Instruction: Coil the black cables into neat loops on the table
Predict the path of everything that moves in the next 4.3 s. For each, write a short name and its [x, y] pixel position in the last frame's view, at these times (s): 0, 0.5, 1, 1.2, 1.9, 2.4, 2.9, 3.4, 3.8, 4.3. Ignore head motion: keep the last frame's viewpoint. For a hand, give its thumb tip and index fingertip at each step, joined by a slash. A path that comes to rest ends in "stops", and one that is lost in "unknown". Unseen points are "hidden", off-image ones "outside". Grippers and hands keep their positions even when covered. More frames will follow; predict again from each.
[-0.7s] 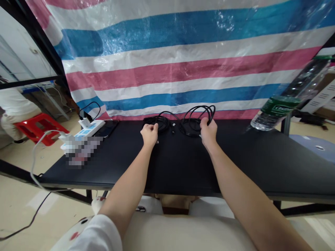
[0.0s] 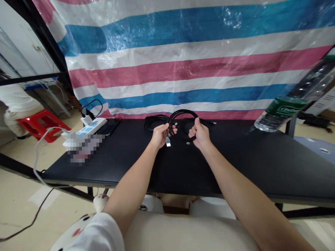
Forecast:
black cable: [182, 120] [161, 116] [158, 118] [159, 116] [160, 121] stops
black cable: [192, 128] [192, 128] [192, 128] [192, 128] [192, 128] [192, 128] [192, 128] [200, 126] [199, 120] [191, 122]
left hand: [171, 123]/[170, 127] [149, 120]/[149, 119] [149, 124]/[148, 121] [150, 123]/[149, 119] [163, 129]/[160, 124] [161, 132]/[166, 128] [160, 130]/[160, 122] [158, 129]/[158, 125] [166, 126]/[164, 121] [169, 123]/[169, 127]
right hand: [194, 115]/[195, 129] [169, 117]/[170, 120] [167, 122]/[167, 120] [169, 121]/[169, 120] [166, 121]/[165, 118] [182, 123]/[180, 125] [203, 129]/[209, 128] [209, 128]/[208, 126] [210, 120]/[210, 118] [209, 115]/[210, 120]

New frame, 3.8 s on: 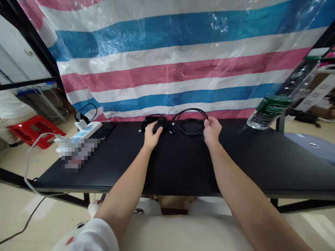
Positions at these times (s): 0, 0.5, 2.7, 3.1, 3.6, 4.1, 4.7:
black cable: [191, 121] [183, 123] [178, 124] [179, 122] [182, 119] [173, 124] [157, 121]
left hand: [161, 128]/[159, 123] [164, 125]/[164, 129] [143, 120]/[144, 126] [147, 119]/[146, 127] [158, 125]/[155, 135] [176, 132]/[173, 132] [151, 124]/[151, 131]
right hand: [203, 120]/[204, 118] [202, 115]/[203, 120] [206, 111]/[209, 124] [195, 117]/[202, 125] [182, 127]/[193, 125] [187, 115]/[193, 129] [170, 125]/[171, 128]

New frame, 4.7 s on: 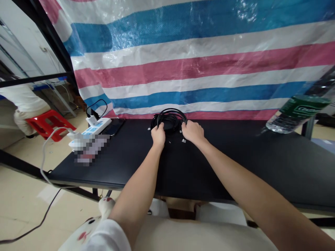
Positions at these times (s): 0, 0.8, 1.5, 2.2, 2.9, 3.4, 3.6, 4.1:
black cable: [171, 119] [164, 119] hidden hidden hidden [203, 121] [200, 120] [189, 117]
bundle of coiled black cables: [167, 125] [167, 125] [178, 127] [205, 125] stops
left hand: [162, 122]/[162, 130] [169, 131]/[162, 125] [159, 128]/[156, 125] [161, 130]/[161, 131] [162, 131]/[163, 133] [164, 131]/[163, 128] [178, 130]/[172, 120] [157, 116]/[158, 129]
right hand: [181, 123]/[182, 127] [170, 118]/[173, 114] [177, 138]/[182, 134] [194, 133]/[203, 131] [209, 125]/[213, 126] [216, 124]/[213, 122] [215, 119]/[212, 117] [224, 123]/[220, 123]

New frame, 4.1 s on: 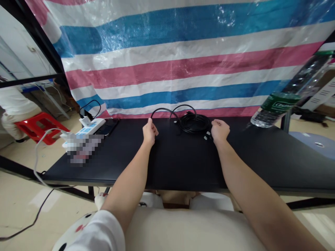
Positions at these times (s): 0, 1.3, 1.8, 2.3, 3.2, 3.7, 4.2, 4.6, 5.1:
black cable: [179, 116] [181, 117] [176, 120] [180, 120] [176, 129] [174, 133] [170, 135] [173, 139] [172, 132]
left hand: [149, 116]/[150, 127] [127, 126]/[127, 127] [139, 119]/[143, 121] [149, 121]/[152, 125] [162, 121]/[161, 129] [165, 118]/[166, 128] [164, 126]/[164, 129] [168, 133]/[167, 126] [175, 145]/[175, 146]
right hand: [212, 120]/[209, 121] [252, 125]/[245, 130] [202, 117]/[210, 121] [205, 115]/[208, 122] [191, 117]/[194, 128] [187, 119]/[195, 130] [180, 133]/[182, 133] [180, 134]/[179, 133] [181, 130]/[181, 134]

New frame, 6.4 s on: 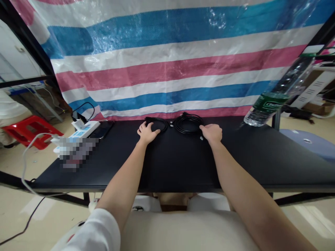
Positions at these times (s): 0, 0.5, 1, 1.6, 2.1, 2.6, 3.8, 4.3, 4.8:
black cable: [188, 123] [189, 121] [194, 114] [183, 120] [175, 120] [175, 120] [172, 124] [171, 120] [176, 120]
left hand: [159, 130]/[153, 123] [160, 134]/[159, 133] [155, 134]/[161, 131] [160, 119]/[161, 128] [137, 118]/[143, 127] [136, 120]/[140, 125] [141, 120]/[142, 124] [124, 122]/[131, 125] [129, 120]/[135, 125]
right hand: [199, 127]/[201, 128] [199, 124]/[202, 125] [204, 115]/[206, 118] [208, 115]/[203, 118] [203, 127]/[202, 126] unknown

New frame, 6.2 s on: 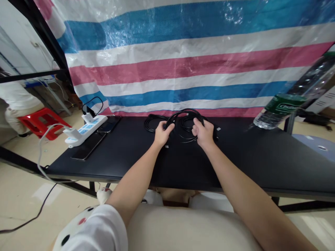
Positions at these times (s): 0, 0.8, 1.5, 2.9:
black cable: [185, 122] [160, 119] [157, 121] [158, 122]
left hand: [175, 123]/[170, 126] [152, 119]/[148, 120] [161, 129]/[160, 127] [161, 131]/[165, 127]
right hand: [191, 117]/[198, 128] [170, 123]/[171, 128] [164, 121]/[167, 117] [205, 124]/[204, 125]

